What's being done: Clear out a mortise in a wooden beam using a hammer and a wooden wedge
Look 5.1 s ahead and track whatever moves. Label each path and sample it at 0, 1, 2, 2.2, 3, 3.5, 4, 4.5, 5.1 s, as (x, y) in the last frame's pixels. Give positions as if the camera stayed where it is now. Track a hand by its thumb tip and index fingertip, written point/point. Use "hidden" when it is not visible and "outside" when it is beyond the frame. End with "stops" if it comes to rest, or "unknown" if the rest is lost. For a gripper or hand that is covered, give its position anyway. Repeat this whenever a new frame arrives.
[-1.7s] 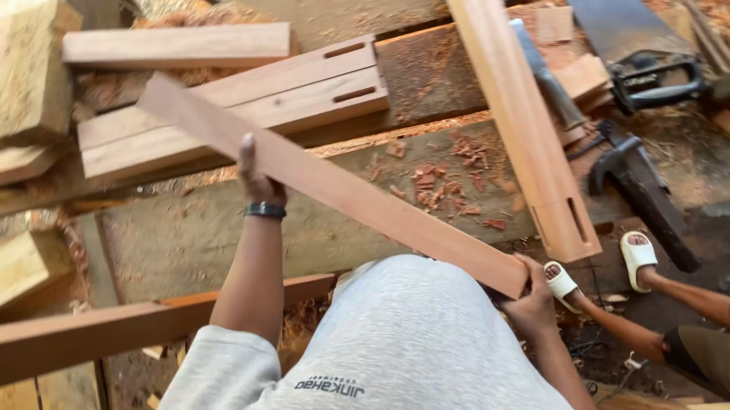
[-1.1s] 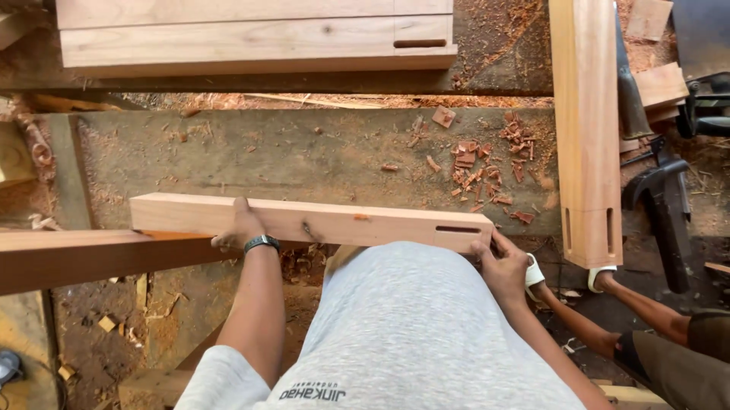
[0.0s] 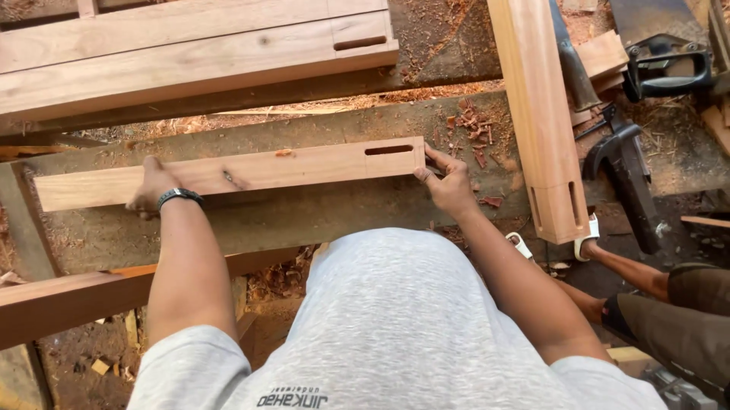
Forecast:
wooden-handled chisel (wedge): (571, 59) (579, 48) (550, 127) (532, 150) (476, 198) (480, 190) (470, 157) (467, 165) (465, 158)
claw hammer with dark handle: (627, 182) (627, 182) (617, 194) (626, 194) (652, 265) (676, 269) (529, 219) (527, 204) (544, 203)
left hand: (154, 158)/(130, 208) (431, 133)/(409, 98) (611, 143)/(601, 133) (580, 164)/(580, 163) (519, 217)/(489, 211) (521, 207)/(484, 202) (487, 184)/(479, 139) (502, 186)/(473, 187) (481, 174)/(484, 145)
right hand: (414, 170)/(424, 146) (582, 93)/(587, 88) (614, 231)/(635, 214) (623, 233)/(633, 230) (605, 292)/(618, 300) (604, 295)/(619, 292) (546, 276)/(562, 266) (548, 270)/(561, 254) (560, 264)/(572, 246)

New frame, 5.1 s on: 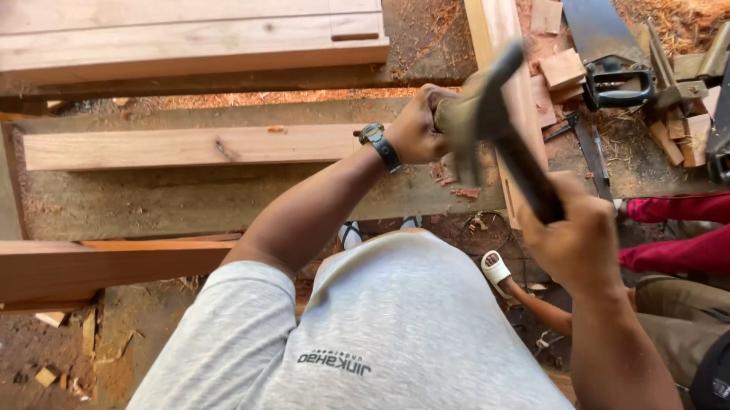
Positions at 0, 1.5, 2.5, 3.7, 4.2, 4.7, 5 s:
wooden-handled chisel (wedge): (445, 115) hidden (435, 113) (467, 117) (462, 106) (453, 91) hidden
claw hammer with dark handle: (513, 154) (487, 152) (486, 151) (548, 216) (621, 203) (633, 154) (493, 133)
left hand: (458, 130)/(462, 106) (463, 129)/(457, 120) (459, 132)/(460, 118) (497, 139)/(463, 139) (485, 128)/(468, 111) (472, 114)/(457, 81) (431, 76)/(420, 98)
right hand: (527, 203)/(537, 187) (510, 199)/(520, 187) (499, 201)/(508, 192) (515, 247)/(521, 249) (564, 206)/(566, 203) (576, 169)/(578, 171) (524, 192)/(526, 176)

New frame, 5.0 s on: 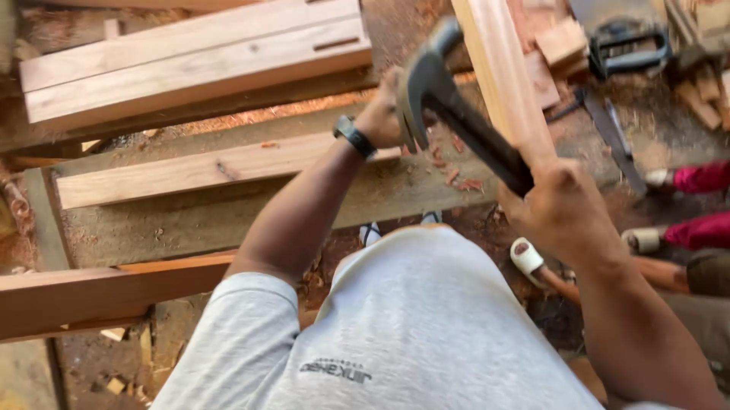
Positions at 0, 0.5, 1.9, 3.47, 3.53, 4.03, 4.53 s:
claw hammer with dark handle: (468, 125) (453, 126) (540, 155) (644, 222) (642, 221) (635, 215) (566, 182)
left hand: (409, 74)/(402, 96) (434, 121)/(431, 110) (457, 128)/(441, 93) (455, 130)/(440, 100) (455, 131)/(441, 100) (451, 124)/(438, 89) (453, 131)/(438, 95)
right hand: (506, 183)/(509, 165) (491, 188)/(497, 158) (522, 211)/(530, 206) (596, 196)/(614, 193) (594, 196)/(612, 193) (588, 189)/(605, 186) unknown

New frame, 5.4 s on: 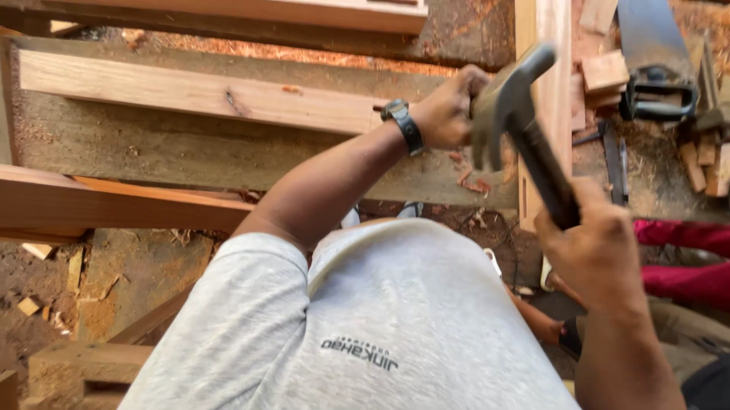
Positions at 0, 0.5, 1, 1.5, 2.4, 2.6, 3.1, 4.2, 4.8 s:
wooden-handled chisel (wedge): (479, 107) hidden hidden hidden (469, 115) (466, 120) (464, 119) (483, 95) (493, 102)
claw hammer with dark handle: (534, 154) (511, 159) (503, 151) (501, 165) outside (533, 176) (703, 268) (579, 226) (561, 231)
left hand: (501, 130)/(488, 112) (481, 127)/(482, 98) (481, 134)/(474, 114) (486, 137)/(483, 112) (473, 141)/(477, 105) (472, 135)/(473, 112) (469, 141)/(474, 107) (521, 122)/(486, 118) (515, 128)/(502, 101)
right hand: (544, 213)/(559, 204) (528, 213)/(545, 197) (519, 218)/(535, 197) (533, 209)/(544, 197) (675, 216)/(681, 229) (564, 209)/(581, 200) (635, 223)/(654, 233) (553, 239)/(558, 231) (540, 241)/(554, 218)

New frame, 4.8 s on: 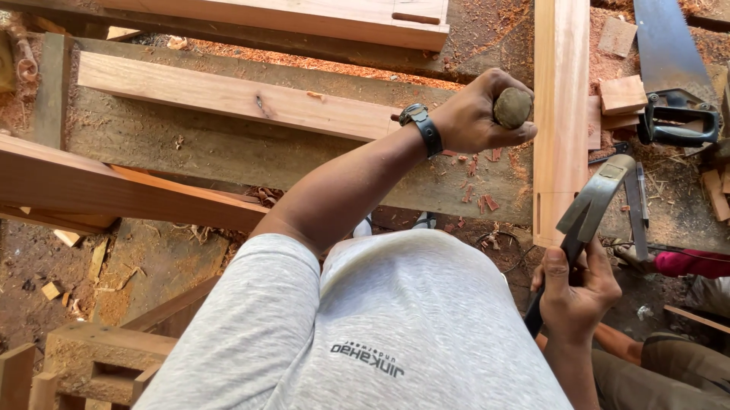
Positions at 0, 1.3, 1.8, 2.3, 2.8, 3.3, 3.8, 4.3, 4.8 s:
wooden-handled chisel (wedge): (512, 108) (503, 109) (488, 106) (487, 110) (487, 99) (487, 91) (492, 117) (519, 67) (513, 107)
claw hammer with dark handle: (576, 237) (617, 182) (541, 135) (571, 140) (525, 149) (551, 97) (544, 181) (562, 256) (549, 278)
left hand: (532, 133)/(521, 108) (520, 134)/(508, 108) (506, 137)/(491, 134) (490, 127)/(488, 127) (503, 125)/(498, 129) (503, 113)/(493, 105) (511, 137)/(507, 132) (563, 91)/(541, 93) (541, 140)/(507, 131)
right hand: (554, 246)/(570, 224) (629, 228)/(595, 188) (543, 197)/(579, 147) (564, 189)/(599, 147) (538, 203)/(548, 151) (523, 162)/(526, 117) (544, 208)/(561, 162) (547, 265)/(588, 238) (533, 291)/(576, 265)

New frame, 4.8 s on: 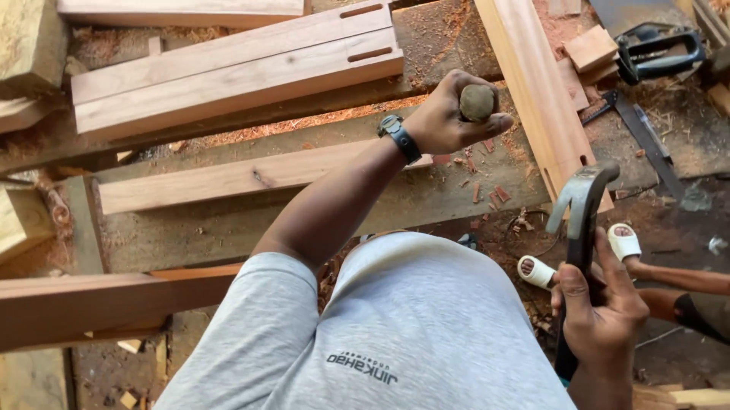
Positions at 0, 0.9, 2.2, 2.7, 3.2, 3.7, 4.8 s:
wooden-handled chisel (wedge): (477, 104) (482, 117) (467, 114) (454, 110) hidden hidden hidden
claw hammer with dark handle: (578, 251) (572, 217) (550, 151) (500, 134) (496, 144) (502, 151) (508, 152)
left hand: (514, 124)/(480, 126) (517, 134)/(480, 138) (485, 137)/(477, 98) (478, 141)/(460, 93) (476, 141)/(463, 98) (470, 142)/(458, 104) (475, 135)/(448, 137)
right hand: (567, 268)/(601, 228) (562, 249)/(592, 200) (552, 195)/(575, 169) (525, 191)/(527, 139) (512, 191)/(518, 134) (510, 193)/(519, 137) (519, 204)/(536, 146)

